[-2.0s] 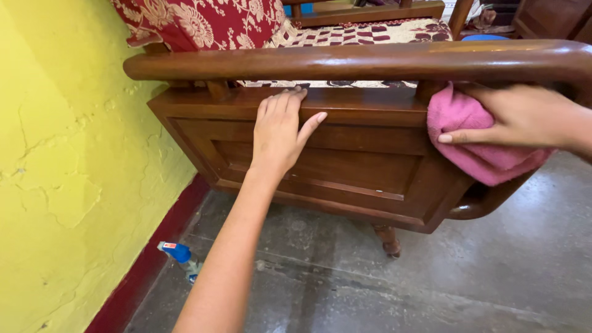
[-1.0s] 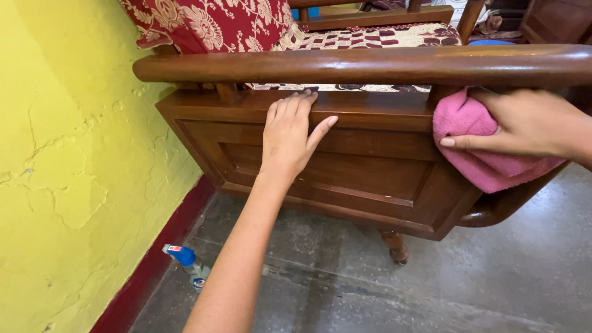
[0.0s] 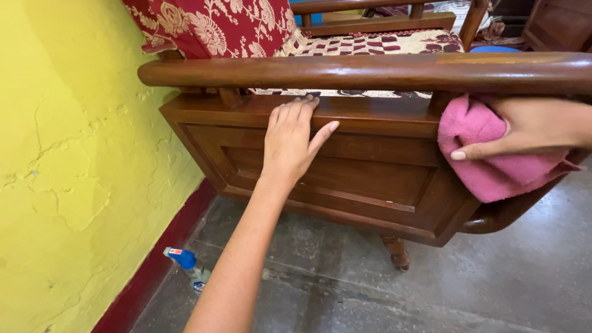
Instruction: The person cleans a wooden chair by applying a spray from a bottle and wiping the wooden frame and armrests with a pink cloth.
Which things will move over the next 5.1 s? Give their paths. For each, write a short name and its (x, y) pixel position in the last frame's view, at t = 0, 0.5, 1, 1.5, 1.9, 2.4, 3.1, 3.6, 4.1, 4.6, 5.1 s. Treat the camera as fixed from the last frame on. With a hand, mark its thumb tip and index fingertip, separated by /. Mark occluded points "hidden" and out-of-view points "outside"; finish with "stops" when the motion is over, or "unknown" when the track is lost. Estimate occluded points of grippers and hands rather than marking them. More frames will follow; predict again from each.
pink cloth: (492, 153) (482, 147) (489, 151) (498, 158) (495, 154) (489, 157) (489, 159) (494, 157) (488, 154) (448, 157) (280, 155)
left hand: (334, 124)/(313, 98) (334, 124)/(313, 99) (336, 124)/(315, 99) (336, 124)/(314, 97) (336, 125)/(315, 98) (335, 125)/(314, 99) (337, 125)/(315, 100) (337, 125)/(315, 99) (339, 126)/(317, 99) (318, 119)/(315, 103) (312, 115)/(315, 97)
right hand: (457, 159)/(459, 133) (468, 147)/(475, 119) (479, 150)/(483, 126) (475, 160)/(494, 100) (481, 156)/(487, 109) (480, 155)/(479, 109) (472, 157)/(483, 114) (474, 155)/(485, 121) (486, 157)/(476, 116) (426, 202)/(406, 155) (256, 168)/(233, 146)

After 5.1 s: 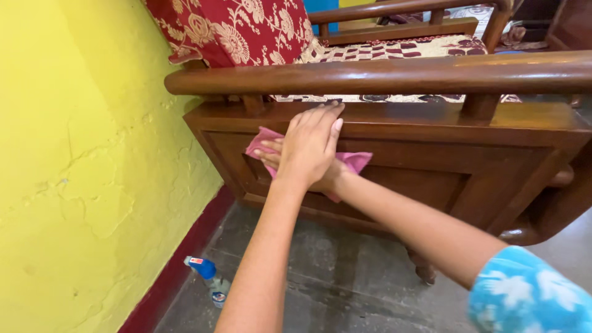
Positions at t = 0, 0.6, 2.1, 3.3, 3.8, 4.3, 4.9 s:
pink cloth: (301, 162) (423, 179) (330, 168) (268, 159) (258, 189) (249, 181) (232, 216)
left hand: (336, 123)/(338, 105) (336, 125)/(337, 108) (358, 169)/(315, 158) (252, 132)/(228, 139) (257, 166)/(249, 160) (242, 157)/(229, 156) (186, 184)/(209, 171)
right hand: (277, 174)/(255, 152) (413, 193)/(373, 171) (344, 126)/(348, 111) (346, 115)/(357, 116) (347, 115)/(358, 112) (347, 115)/(360, 119) (258, 196)/(263, 190)

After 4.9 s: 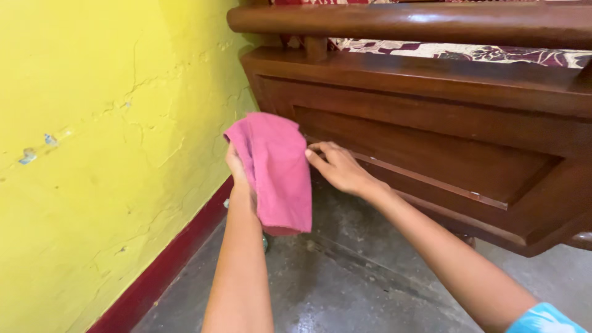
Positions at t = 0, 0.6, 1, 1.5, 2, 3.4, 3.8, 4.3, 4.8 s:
pink cloth: (274, 171) (297, 184) (293, 184) (288, 180) (293, 172) (296, 110) (277, 111) (379, 123) (268, 108)
left hand: (234, 132)/(257, 123) (252, 141)/(283, 150) (274, 160)/(279, 152) (264, 168)/(266, 149) (260, 147)/(270, 136) (326, 106)/(289, 91) (303, 100)/(271, 94) (431, 114)/(380, 106) (294, 92)/(264, 88)
right hand: (305, 152)/(309, 148) (309, 152)/(304, 165) (312, 163)/(304, 161) (321, 160)/(308, 139) (332, 147)/(319, 144) (347, 107)/(335, 79) (415, 85)/(418, 62) (431, 84)/(406, 64) (440, 78)/(418, 59)

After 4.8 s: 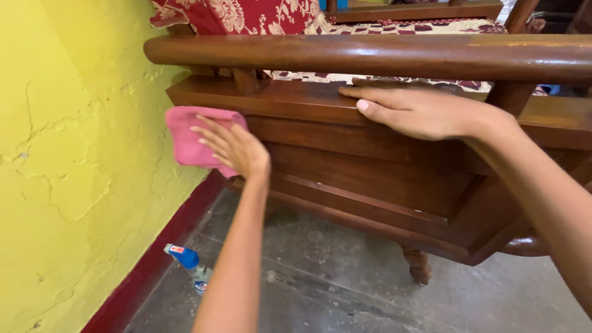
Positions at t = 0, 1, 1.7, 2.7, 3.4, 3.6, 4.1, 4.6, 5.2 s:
pink cloth: (205, 139) (200, 133) (236, 139) (224, 139) (331, 152) (229, 143) (307, 157) (206, 149) (277, 146)
left hand: (232, 120)/(200, 118) (227, 120)/(197, 116) (273, 130)/(238, 121) (257, 125)/(222, 119) (370, 154)/(333, 134) (254, 131)/(225, 122) (352, 144)/(308, 140) (227, 133)/(195, 130) (316, 135)/(276, 125)
right hand: (362, 111)/(345, 89) (360, 110)/(344, 88) (361, 113)/(342, 88) (352, 113)/(349, 90) (353, 114)/(354, 91) stops

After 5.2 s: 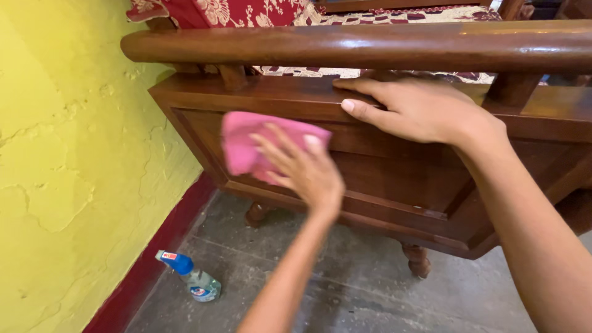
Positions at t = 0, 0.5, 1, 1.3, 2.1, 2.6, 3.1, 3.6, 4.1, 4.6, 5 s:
pink cloth: (268, 146) (244, 147) (234, 149) (233, 147) (255, 150) (357, 168) (311, 154) (274, 148) (444, 174) (236, 137) (283, 152)
left hand: (309, 134)/(267, 124) (279, 130)/(242, 125) (252, 134)/(220, 131) (252, 128)/(221, 126) (212, 143)/(209, 130) (236, 137)/(202, 121) (230, 140)/(208, 118) (228, 144)/(204, 122) (236, 140)/(205, 123) (224, 146)/(209, 128) (222, 149)/(200, 128)
right hand: (349, 109)/(349, 84) (347, 108)/(344, 82) (346, 110)/(342, 85) (348, 109)/(342, 86) (277, 164)/(244, 141) (380, 189)/(352, 160) (327, 171)/(293, 144) (288, 163)/(254, 136) (431, 201)/(410, 165) (245, 151)/(214, 125) (299, 170)/(265, 141)

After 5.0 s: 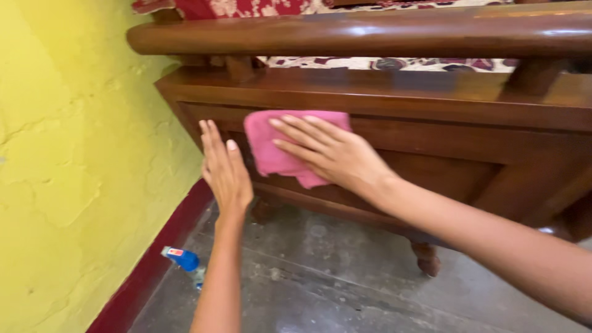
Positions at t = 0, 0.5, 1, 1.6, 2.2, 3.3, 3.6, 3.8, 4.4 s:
pink cloth: (293, 145) (450, 161) (234, 130) (490, 170) (264, 138) (231, 152) (272, 174) (308, 186) (418, 208)
left hand: (230, 143)/(208, 122) (228, 141)/(208, 124) (221, 145)/(213, 127) (233, 143)/(210, 124) (223, 143)/(214, 126) (204, 163)/(189, 146) (228, 162)/(212, 143) (231, 162)/(209, 145) (237, 164)/(210, 150)
right hand: (309, 163)/(275, 134) (435, 190)/(411, 153) (258, 163)/(217, 118) (471, 206)/(445, 161) (283, 149)/(248, 122) (261, 164)/(227, 137) (289, 191)/(261, 172) (329, 202)/(298, 184) (431, 218)/(409, 189)

